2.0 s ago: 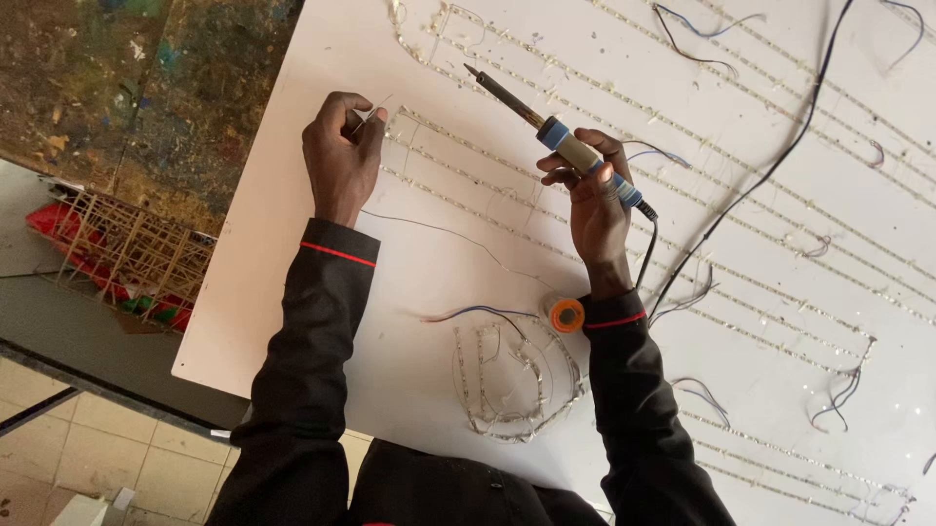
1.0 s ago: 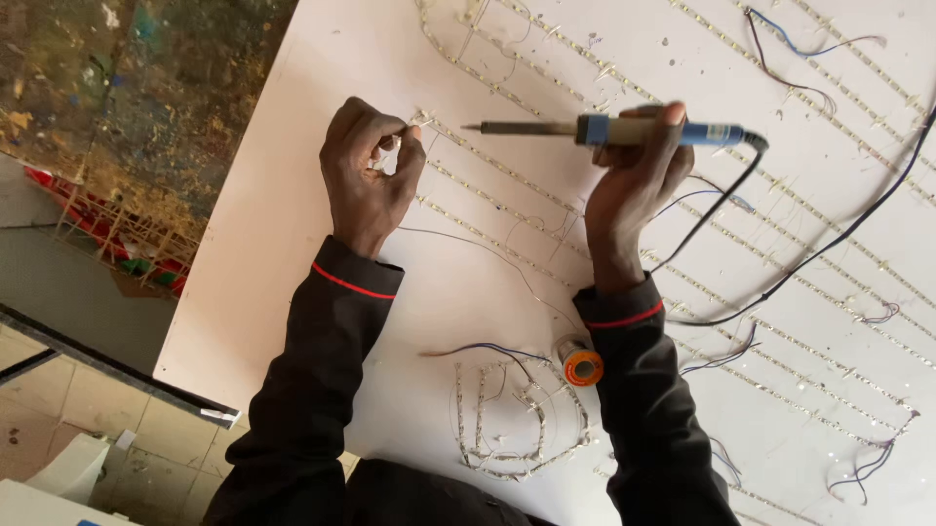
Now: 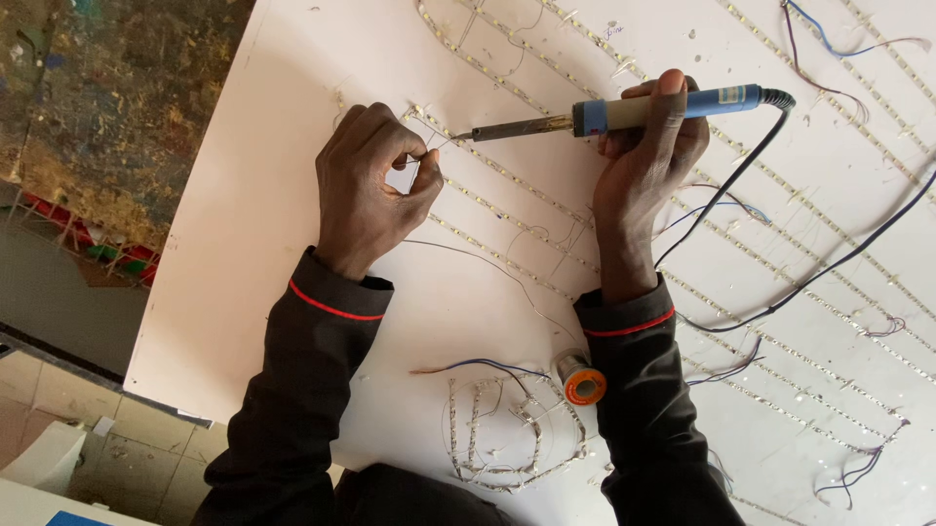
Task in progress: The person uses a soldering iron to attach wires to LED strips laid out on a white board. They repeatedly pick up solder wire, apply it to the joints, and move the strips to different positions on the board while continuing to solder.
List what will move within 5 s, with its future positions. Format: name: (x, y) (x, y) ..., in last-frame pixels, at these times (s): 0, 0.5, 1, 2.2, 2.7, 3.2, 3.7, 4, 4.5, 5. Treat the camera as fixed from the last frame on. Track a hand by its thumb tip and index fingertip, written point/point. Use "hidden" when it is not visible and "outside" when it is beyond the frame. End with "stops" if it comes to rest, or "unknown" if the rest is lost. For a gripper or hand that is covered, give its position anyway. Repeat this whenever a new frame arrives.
right hand: (681, 82)/(627, 109) (679, 81)/(629, 110) (674, 81)/(629, 113) (669, 90)/(656, 119) (676, 85)/(656, 115) (672, 83)/(653, 113) (672, 83)/(643, 112) (675, 85)/(650, 113) stops

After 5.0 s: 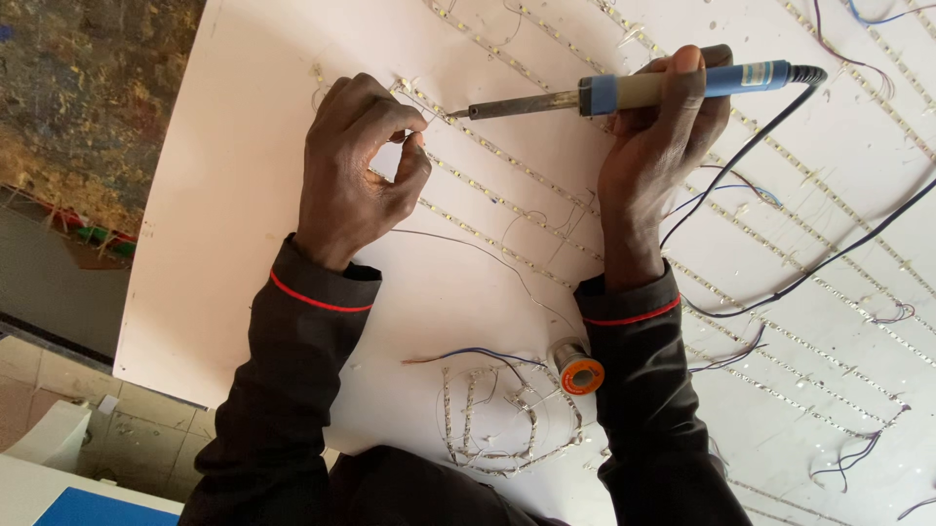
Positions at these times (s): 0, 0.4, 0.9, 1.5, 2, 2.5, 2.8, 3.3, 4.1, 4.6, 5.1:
blue and grey soldering iron: (616, 92) (614, 90) (617, 91) (618, 90) (615, 91) (615, 90) (617, 92) (609, 92) (632, 88) (652, 95) outside
thin silver solder wire: (461, 243) (462, 242) (461, 242) (463, 243) (464, 243) (463, 241) (463, 242) (463, 242) (487, 244) (458, 245) (473, 240)
left hand: (404, 140)/(414, 144) (401, 142)/(415, 145) (401, 144)/(414, 149) (404, 140)/(415, 147) (401, 141)/(416, 148) (403, 135)/(420, 139) (399, 144)/(417, 147) (398, 142)/(415, 145) (395, 131)/(413, 129) (373, 114)/(386, 110) (352, 95)/(365, 88)
right hand: (690, 52)/(660, 93) (694, 50)/(658, 94) (695, 50)/(664, 92) (699, 50)/(662, 90) (699, 49)/(659, 91) (700, 52)/(657, 87) (701, 53)/(664, 94) (691, 52)/(650, 87) (724, 49)/(665, 78) (741, 54)/(688, 82) outside

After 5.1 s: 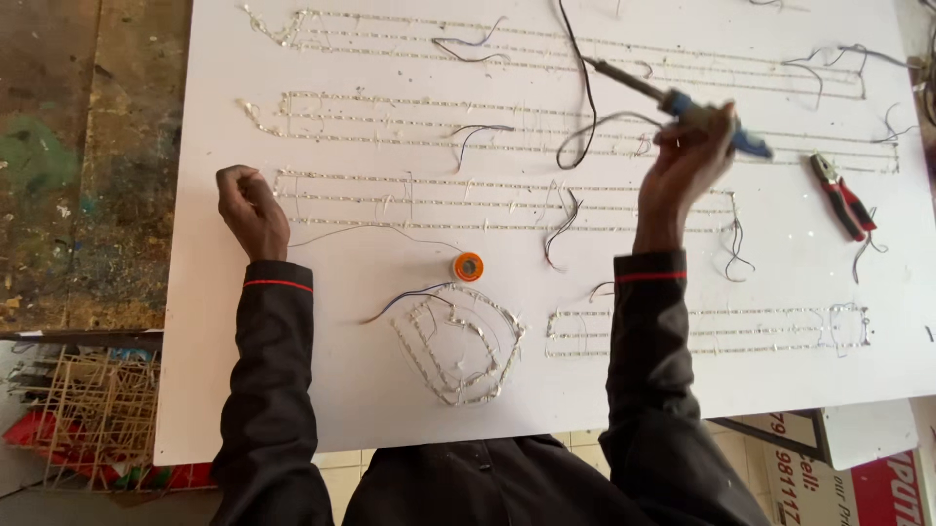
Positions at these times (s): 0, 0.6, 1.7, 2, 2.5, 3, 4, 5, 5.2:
blue and grey soldering iron: (687, 110) (651, 267) (690, 350) (704, 332) (719, 305) (684, 294) (691, 245) (619, 244) (562, 229)
thin silver solder wire: (358, 226) (394, 192) (549, 187) (506, 193) stops
short black wire: (560, 226) (560, 226) (560, 226) (560, 226) (560, 226) (560, 226) (527, 195) (309, 188) (217, 188)
short blue wire: (557, 234) (557, 234) (557, 234) (557, 234) (557, 234) (557, 234) (506, 217) (467, 258) (467, 258)
left hand: (253, 178)/(258, 173) (310, 227)/(311, 226) (560, 280)/(559, 277) (549, 261)/(548, 261) (521, 244)/(522, 245) (565, 222)/(562, 216) (483, 165)/(482, 168) (289, 174)/(277, 161) (229, 171)/(241, 166)
right hand: (727, 110)/(717, 103) (682, 282)/(660, 283) (721, 363)/(708, 363) (732, 349)/(714, 352) (746, 326)/(723, 326) (710, 313)/(690, 308) (724, 257)/(697, 266) (653, 258)/(631, 256) (594, 242)/(582, 237)

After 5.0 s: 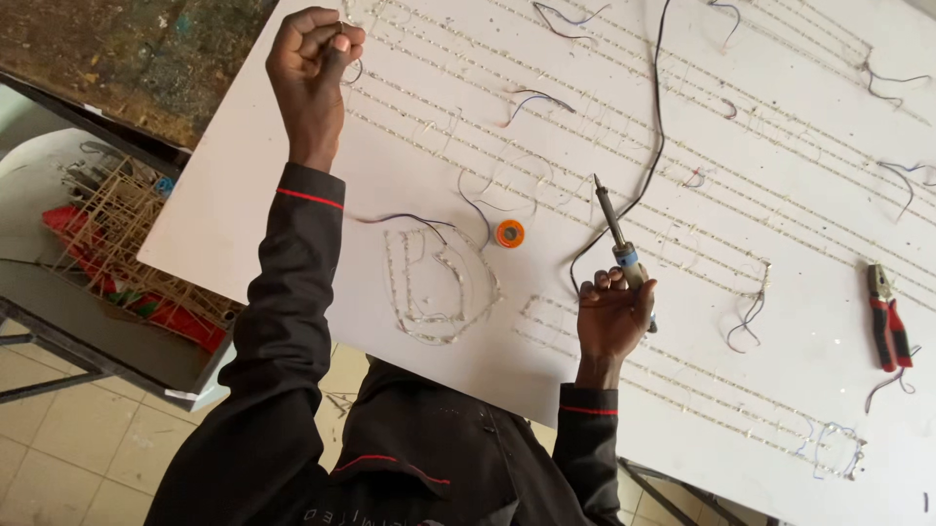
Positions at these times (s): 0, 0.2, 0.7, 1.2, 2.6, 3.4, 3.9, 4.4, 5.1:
blue and grey soldering iron: (626, 256) (575, 214) (448, 140) (423, 131) (412, 132) (418, 126) (425, 124) (488, 87) (449, 31)
short black wire: (355, 58) (285, 36) (327, 32) (318, 38) (325, 48) (300, 41) (323, 54) (366, 91) (397, 123)
left hand: (343, 37)/(337, 20) (298, 23)/(310, 24) (346, 69)/(367, 67) (344, 64)/(361, 57) (343, 78)/(358, 72) (324, 63)/(350, 43) (318, 46)/(323, 43) (343, 51)/(344, 50) (370, 87)/(376, 88)
right hand: (653, 281)/(632, 271) (599, 236)/(591, 228) (458, 154)/(466, 156) (424, 144)/(441, 148) (416, 139)/(430, 146) (422, 135)/(435, 141) (435, 136)/(439, 136) (514, 97)/(505, 100) (470, 8)/(462, 27)

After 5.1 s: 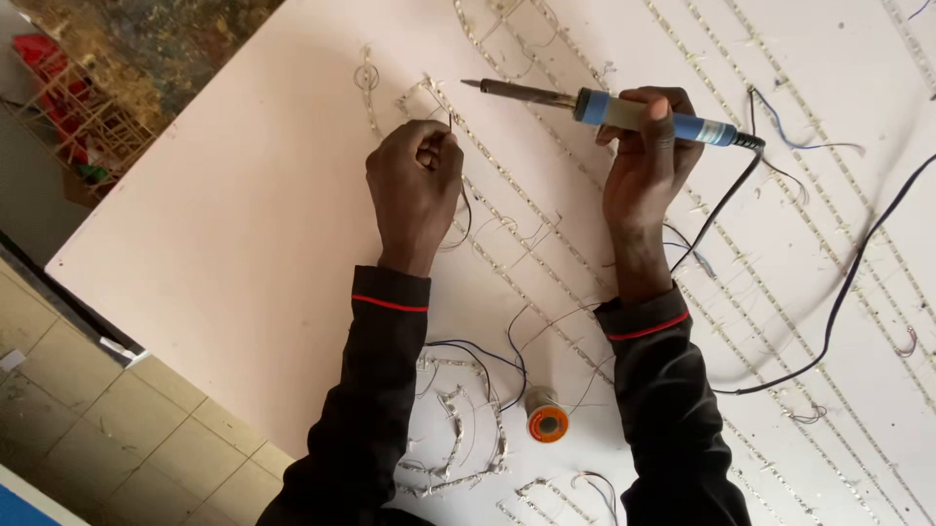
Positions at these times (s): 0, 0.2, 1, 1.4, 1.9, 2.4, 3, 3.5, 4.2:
blue and grey soldering iron: (603, 110) (601, 117) (592, 130) (590, 130) (589, 128) (588, 129) (595, 124) (598, 124) (605, 119)
short black wire: (465, 193) (473, 197) (480, 199) stops
right hand: (657, 103)/(625, 105) (654, 105)/(624, 110) (637, 116)/(621, 121) (636, 117)/(621, 120) (634, 116)/(620, 121) (633, 116)/(620, 121) (648, 114)/(630, 117) (650, 113)/(634, 116) (658, 109)/(638, 110)

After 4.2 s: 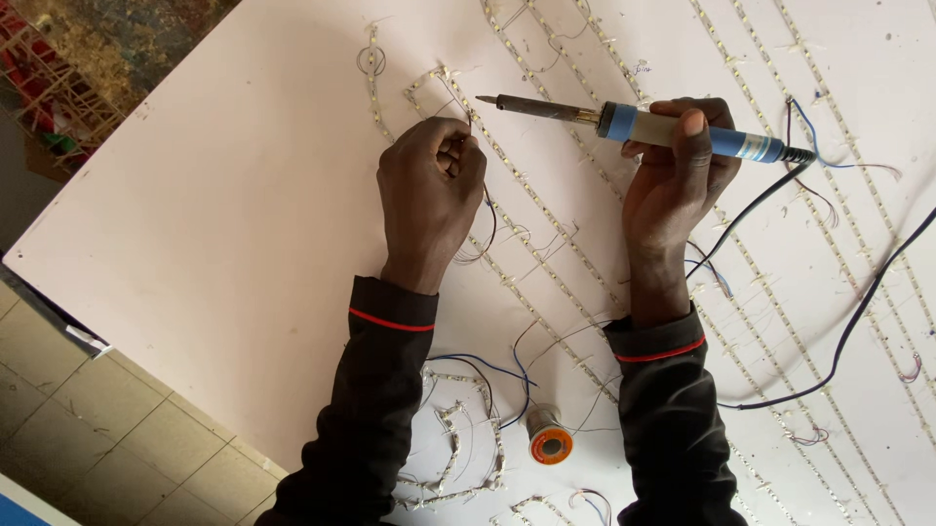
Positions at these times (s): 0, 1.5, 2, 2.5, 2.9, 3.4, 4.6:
blue and grey soldering iron: (632, 124) (754, 143) (731, 130) (729, 126) (700, 109) (675, 109) (631, 64)
short black wire: (490, 202) (491, 226) stops
short blue wire: (524, 374) (517, 389) (459, 208) (509, 197) (453, 127) (457, 161) (467, 156)
left hand: (464, 143)/(469, 136) (500, 358)/(521, 350) (411, 208)/(402, 185) (483, 177)/(487, 193) (434, 122)/(436, 138) (464, 144)/(460, 155) (471, 147)/(471, 154)
right hand: (694, 119)/(669, 117) (732, 120)/(701, 143) (746, 123)/(696, 131) (752, 119)/(701, 130) (770, 120)/(709, 101) (762, 117)/(698, 103) (702, 22)/(651, 53)

